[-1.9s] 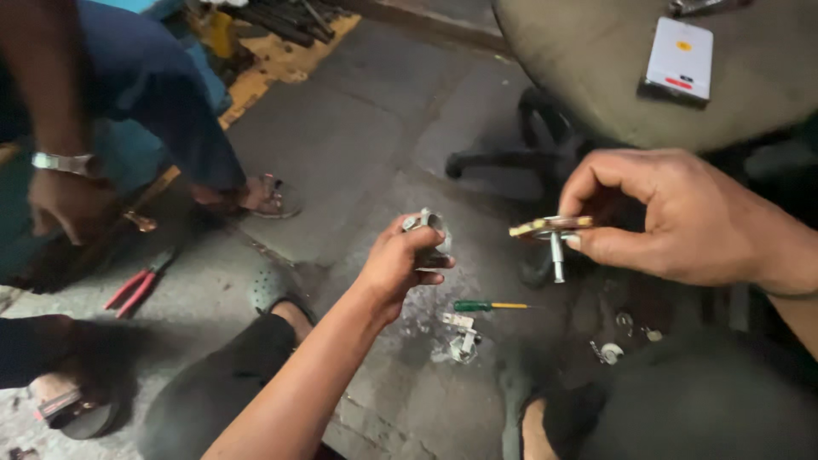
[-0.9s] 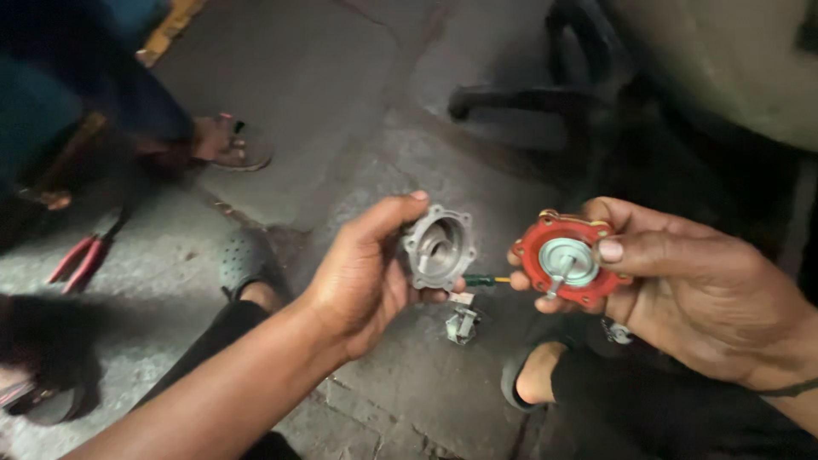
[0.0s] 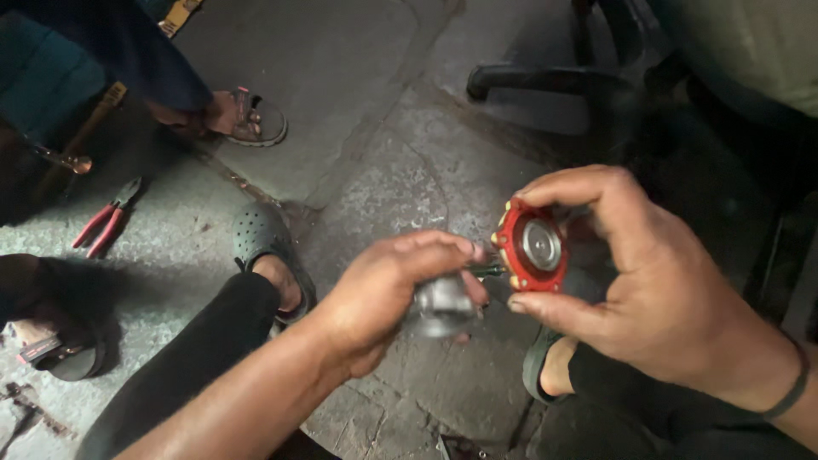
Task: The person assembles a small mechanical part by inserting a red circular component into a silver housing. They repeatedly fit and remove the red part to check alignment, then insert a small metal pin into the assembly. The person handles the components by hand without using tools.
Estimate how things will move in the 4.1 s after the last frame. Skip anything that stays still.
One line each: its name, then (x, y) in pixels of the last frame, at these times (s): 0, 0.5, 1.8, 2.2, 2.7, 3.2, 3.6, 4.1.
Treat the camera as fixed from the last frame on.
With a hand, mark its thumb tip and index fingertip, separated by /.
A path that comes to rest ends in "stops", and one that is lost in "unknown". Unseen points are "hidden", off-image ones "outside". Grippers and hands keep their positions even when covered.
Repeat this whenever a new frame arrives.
red diaphragm with metal stem: (533, 247) (512, 289) (544, 248) (528, 211) (536, 166) (540, 154) (531, 168) (473, 213)
silver cup-shaped pump cover: (444, 305) (445, 349) hidden (441, 245) (435, 200) (437, 208) (439, 215) hidden
left hand: (461, 247)/(482, 258) (469, 305)/(485, 307) (505, 264)/(509, 255) (489, 232)/(486, 206) (482, 191)/(479, 168) (483, 170)/(482, 147) (494, 193)/(492, 189) (480, 231)/(455, 231)
right hand: (514, 305)/(531, 196) (506, 356)/(497, 244) (541, 302)/(532, 209) (533, 258)/(513, 178) (540, 217)/(516, 137) (539, 222)/(521, 133) (528, 229)/(514, 125) (506, 234)/(500, 193)

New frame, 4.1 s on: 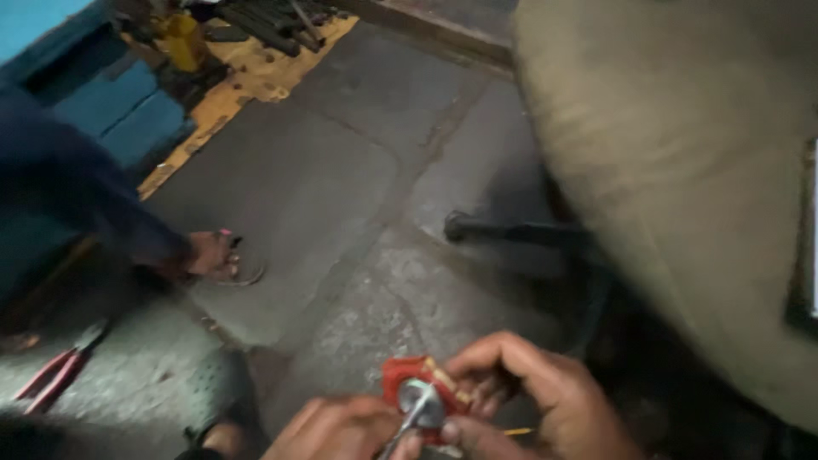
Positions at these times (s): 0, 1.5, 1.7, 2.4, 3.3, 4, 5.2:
red diaphragm with metal stem: (422, 400) (440, 354) (435, 352) (450, 360) (415, 325) (412, 316) (401, 310)
silver cup-shaped pump cover: hidden (399, 447) (395, 451) (375, 416) (397, 419) (401, 410) (390, 406)
left hand: (427, 426)/(401, 423) (410, 386)/(419, 385) (404, 382)/(415, 383) (425, 398)/(421, 390) (392, 356)/(391, 358) (398, 350)/(394, 357) (381, 342)/(381, 346)
right hand: (454, 431)/(453, 374) (486, 327)/(466, 326) (496, 322)/(477, 330) (466, 373)/(471, 340) (505, 400)/(445, 301) (482, 428)/(415, 357) (498, 361)/(467, 318)

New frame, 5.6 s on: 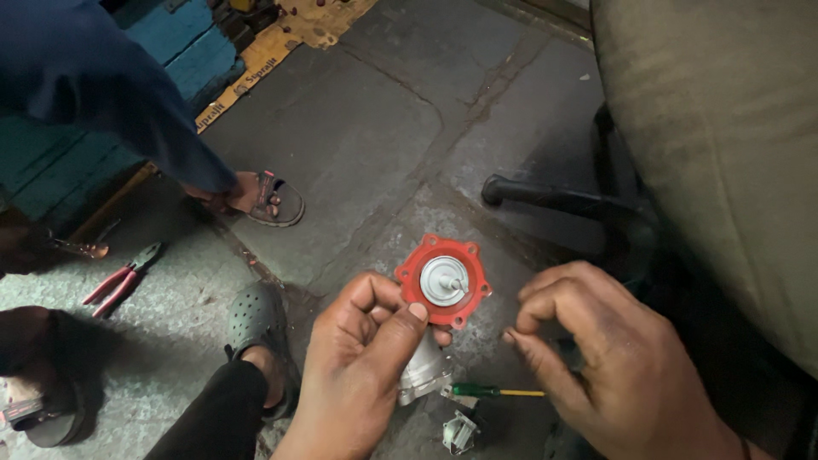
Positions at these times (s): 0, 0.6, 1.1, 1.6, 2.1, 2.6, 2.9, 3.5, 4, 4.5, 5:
red diaphragm with metal stem: (444, 281) (439, 279) (434, 275) (433, 280) (454, 301) (443, 275) (447, 280) (439, 284) (439, 299) (442, 300) (479, 316)
silver cup-shaped pump cover: (423, 371) (414, 360) (410, 353) (407, 360) (417, 377) (412, 362) (412, 366) (404, 367) (404, 385) (404, 384) (447, 396)
left hand: (418, 310)/(417, 312) (413, 300)/(419, 309) (407, 293)/(410, 303) (407, 300)/(409, 306) (423, 319)/(424, 326) (416, 303)/(431, 313) (418, 308)/(432, 317) (412, 310)/(424, 317) (411, 325)/(419, 329) (415, 325)/(425, 333) (459, 344)/(450, 352)
right hand: (516, 342)/(534, 322) (516, 342)/(521, 328) (538, 343)/(521, 326) (511, 346)/(517, 323) (520, 328)/(519, 281) (527, 337)/(533, 285) (526, 350)/(535, 295) (521, 370)/(528, 311) (518, 363)/(525, 301) (522, 404)/(520, 354) (521, 387)/(553, 348)

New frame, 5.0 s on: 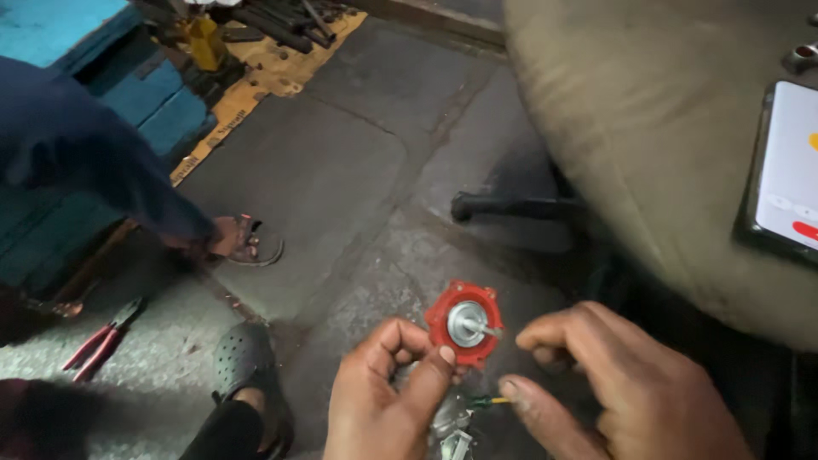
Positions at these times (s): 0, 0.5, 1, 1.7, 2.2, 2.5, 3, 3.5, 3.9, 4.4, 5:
red diaphragm with metal stem: (465, 323) (490, 334) (502, 349) (498, 370) (482, 377) (483, 382) (481, 386) (478, 395) (479, 390) (413, 340) (400, 342)
silver cup-shaped pump cover: (445, 406) (437, 395) (426, 392) (434, 407) (435, 410) (429, 410) (426, 412) (420, 411) (426, 406) (401, 402) (392, 400)
left hand: (450, 353)/(442, 362) (478, 367)/(468, 367) (470, 375)/(469, 347) (482, 402)/(476, 340) (469, 405)/(478, 356) (467, 404)/(475, 357) (462, 410)/(478, 360) (448, 401)/(472, 365) (460, 400)/(462, 365) (388, 357)/(371, 333) (381, 357)/(369, 339)
right hand: (512, 384)/(537, 343) (535, 360)/(540, 349) (553, 352)/(529, 370) (550, 375)/(536, 392) (546, 394)/(537, 401) (538, 392)/(529, 402) (535, 401)/(532, 398) (532, 403)/(526, 393) (528, 406)/(521, 392) (533, 387)/(528, 338) (524, 378)/(519, 320)

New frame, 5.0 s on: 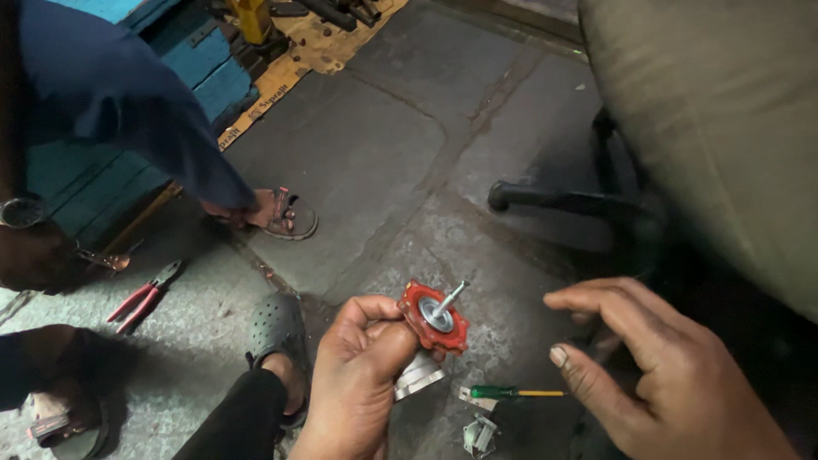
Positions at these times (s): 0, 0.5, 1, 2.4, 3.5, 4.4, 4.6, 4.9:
red diaphragm with metal stem: (435, 316) (437, 316) (476, 336) (579, 371) (576, 354) (532, 419) (556, 374) (560, 367)
silver cup-shaped pump cover: (418, 373) (421, 372) (443, 383) hidden (448, 452) stops
silver pump housing with lever: (479, 436) (479, 436) (479, 436) (479, 436) (447, 347) (435, 367) (437, 359) (433, 353)
left hand: (415, 328)/(403, 310) (416, 325)/(404, 310) (445, 327)/(468, 312) (459, 412)/(449, 385) (432, 326)/(452, 347) (397, 287)/(460, 326) (395, 293)/(455, 325) (387, 293)/(449, 314)
right hand: (560, 359)/(558, 303) (541, 350)/(539, 298) (498, 375)/(460, 306) (600, 382)/(575, 360) (605, 330)/(565, 329) (514, 446)/(525, 396) (548, 413)/(551, 364) (572, 390)/(559, 346)

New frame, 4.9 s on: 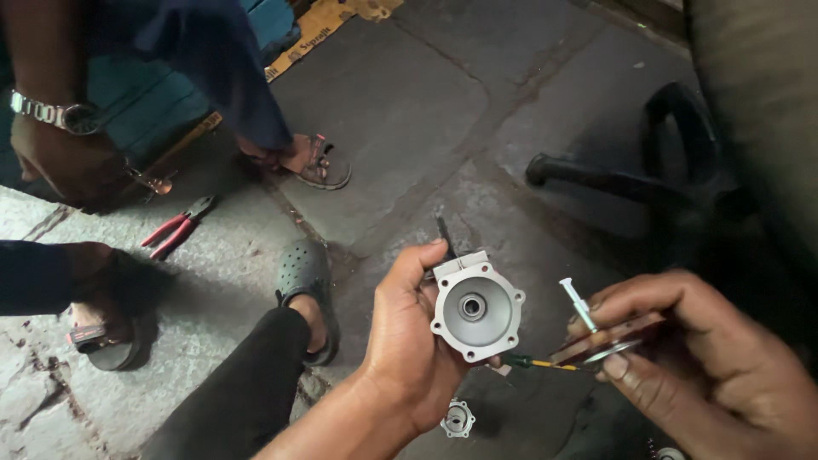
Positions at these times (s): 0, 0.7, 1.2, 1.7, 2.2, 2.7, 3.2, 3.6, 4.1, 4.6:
red diaphragm with metal stem: (607, 341) (517, 357) (518, 347) (518, 336) (515, 338) (506, 343) (498, 335) (499, 325) (490, 320) (503, 316)
silver pump housing with lever: (477, 310) (478, 319) (480, 307) (476, 296) (473, 301) (478, 305) (479, 294) (470, 303) (462, 296) (471, 286)
left hand: (434, 245)/(497, 274) (447, 262)/(481, 281) (458, 268)/(479, 282) (454, 267)/(474, 271) (458, 265)/(477, 274) (465, 268)/(484, 283) (464, 262)/(482, 274) (451, 254)/(484, 273) (442, 250)/(500, 273) (446, 251)/(491, 279)
right hand: (618, 365)/(609, 320) (537, 361)/(526, 336) (539, 350)/(535, 324) (533, 329)/(519, 321) (540, 335)/(537, 306) (527, 345)/(519, 309) (518, 332)/(519, 295) (509, 353)/(504, 270) (490, 377)/(474, 286) (491, 363)/(507, 272)

